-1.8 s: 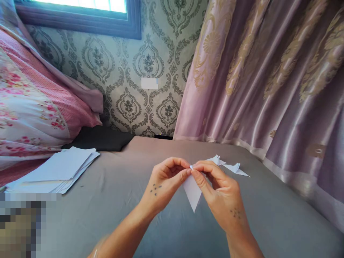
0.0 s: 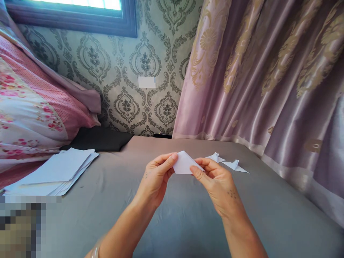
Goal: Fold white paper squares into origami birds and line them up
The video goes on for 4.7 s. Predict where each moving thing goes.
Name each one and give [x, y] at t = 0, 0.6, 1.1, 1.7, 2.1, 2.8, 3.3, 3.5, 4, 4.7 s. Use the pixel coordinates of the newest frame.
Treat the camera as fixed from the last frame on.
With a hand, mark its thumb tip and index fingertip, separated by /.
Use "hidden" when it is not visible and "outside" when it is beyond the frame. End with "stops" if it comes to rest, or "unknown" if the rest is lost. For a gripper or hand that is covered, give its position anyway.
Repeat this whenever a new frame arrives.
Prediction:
white folded origami paper: [185, 163] [189, 161] [180, 214] [181, 214] [182, 213] [183, 212] [182, 212] [183, 212] stops
left hand: [178, 155]/[179, 157] [181, 159]/[178, 167] [186, 198]/[181, 200] [181, 199]/[185, 197] [174, 212]/[183, 210] [178, 213]/[177, 208] [178, 212]/[177, 206] [175, 207]/[175, 207] [175, 206]/[175, 210] [175, 203]/[173, 209]
right hand: [191, 166]/[192, 163] [201, 160]/[199, 158] [185, 242]/[189, 254] [193, 215]/[180, 211] [193, 216]/[182, 209] [193, 215]/[186, 209] [191, 209]/[186, 209] [192, 209]/[187, 208] [192, 208]/[187, 206] [191, 203]/[189, 209]

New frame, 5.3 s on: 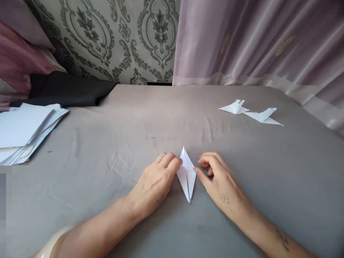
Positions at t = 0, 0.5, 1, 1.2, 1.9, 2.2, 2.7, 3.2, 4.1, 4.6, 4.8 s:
left hand: [177, 170]/[181, 169] [181, 176]/[187, 170] [180, 183]/[193, 175] [180, 183]/[194, 174] [182, 184]/[194, 175] [182, 185]/[194, 175] [181, 187]/[192, 177] [178, 184]/[194, 174] [178, 182]/[185, 171] [177, 183]/[178, 184] [176, 181]/[178, 182]
right hand: [198, 169]/[199, 168] [204, 184]/[188, 175] [203, 174]/[197, 169] [202, 173]/[196, 170] [198, 167]/[198, 173] [198, 166]/[198, 172] [204, 164]/[199, 168] [208, 178]/[192, 169] [199, 187]/[188, 169] [198, 185]/[188, 169] [203, 185]/[193, 174]

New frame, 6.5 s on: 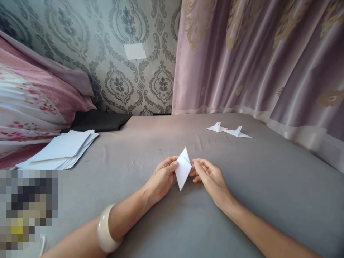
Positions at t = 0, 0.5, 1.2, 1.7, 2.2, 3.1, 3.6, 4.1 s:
white folded origami paper: [183, 168] [184, 175] stops
left hand: [180, 163]/[184, 160] [170, 170]/[179, 167] [179, 171]/[182, 174] [179, 169]/[179, 173] [178, 167]/[178, 173] [178, 170]/[176, 174] [179, 180]/[182, 182] [175, 178]/[181, 181]
right hand: [193, 163]/[191, 162] [190, 170]/[190, 171] [194, 176]/[189, 176] [195, 170]/[193, 177] unknown

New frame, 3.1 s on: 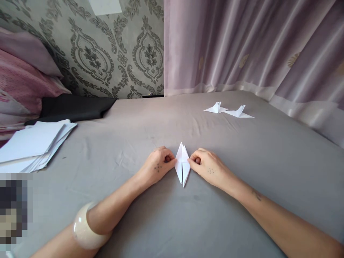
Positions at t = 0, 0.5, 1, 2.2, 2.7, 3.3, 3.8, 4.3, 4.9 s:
white folded origami paper: [182, 165] [182, 165] [182, 165] [182, 150] [191, 156] [193, 159] [193, 162] [192, 161] [189, 167]
left hand: [175, 160]/[172, 164] [175, 171]/[179, 172] [171, 170]/[177, 172] [177, 152]/[175, 151] [185, 163]/[182, 160] [186, 166]/[188, 160] [187, 169]/[188, 162] [183, 160]/[183, 163] [189, 170]/[190, 151]
right hand: [191, 160]/[193, 166] [195, 167]/[185, 167] [204, 171]/[194, 173] [212, 154]/[206, 148] [204, 164]/[199, 153] [196, 159]/[189, 155] [195, 161]/[188, 156] [195, 159]/[189, 156] [191, 163]/[187, 164]

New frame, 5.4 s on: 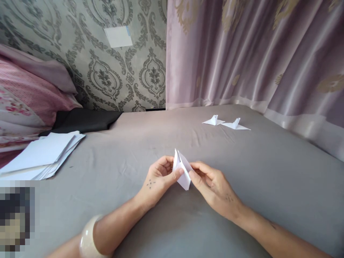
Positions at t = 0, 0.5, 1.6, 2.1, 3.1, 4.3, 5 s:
white folded origami paper: [183, 171] [184, 170] [161, 145] [171, 152] [195, 128] [200, 131] [178, 113]
left hand: [185, 169]/[181, 167] [184, 168]/[180, 164] [159, 148]/[157, 136] [162, 151]/[161, 149] [188, 124]/[184, 131] [193, 132]/[198, 136] [182, 115]/[181, 119]
right hand: [189, 173]/[182, 170] [188, 170]/[186, 172] [167, 134]/[169, 126] [204, 139]/[184, 145] [209, 123]/[211, 125] [207, 117]/[213, 100] [181, 124]/[189, 116]

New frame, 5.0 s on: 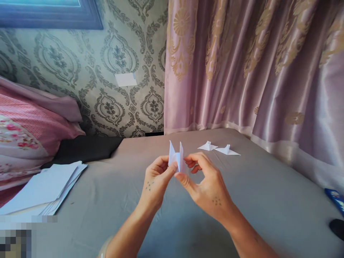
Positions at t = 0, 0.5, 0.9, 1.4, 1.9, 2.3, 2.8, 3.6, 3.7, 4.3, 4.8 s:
white folded origami paper: [177, 159] [175, 157] [176, 160] [178, 166] [185, 173] [186, 172] [190, 179] [172, 162] [174, 163] [176, 171] [179, 197]
left hand: [180, 162]/[178, 161] [178, 161]/[177, 161] [180, 164]/[180, 162] [183, 164]/[184, 165] [190, 172]/[190, 171] [191, 173]/[191, 176] [196, 178]/[196, 182] [174, 158]/[173, 159] [175, 159]/[176, 160] [178, 161]/[180, 168] [179, 194]/[176, 189]
right hand: [179, 172]/[185, 163] [180, 173]/[180, 165] [186, 165]/[186, 166] [188, 165]/[190, 159] [191, 166]/[191, 169] [192, 164]/[197, 167] [194, 166]/[191, 168] [178, 163]/[177, 167] [177, 164]/[177, 171] [179, 164]/[179, 168] [183, 192]/[184, 193]

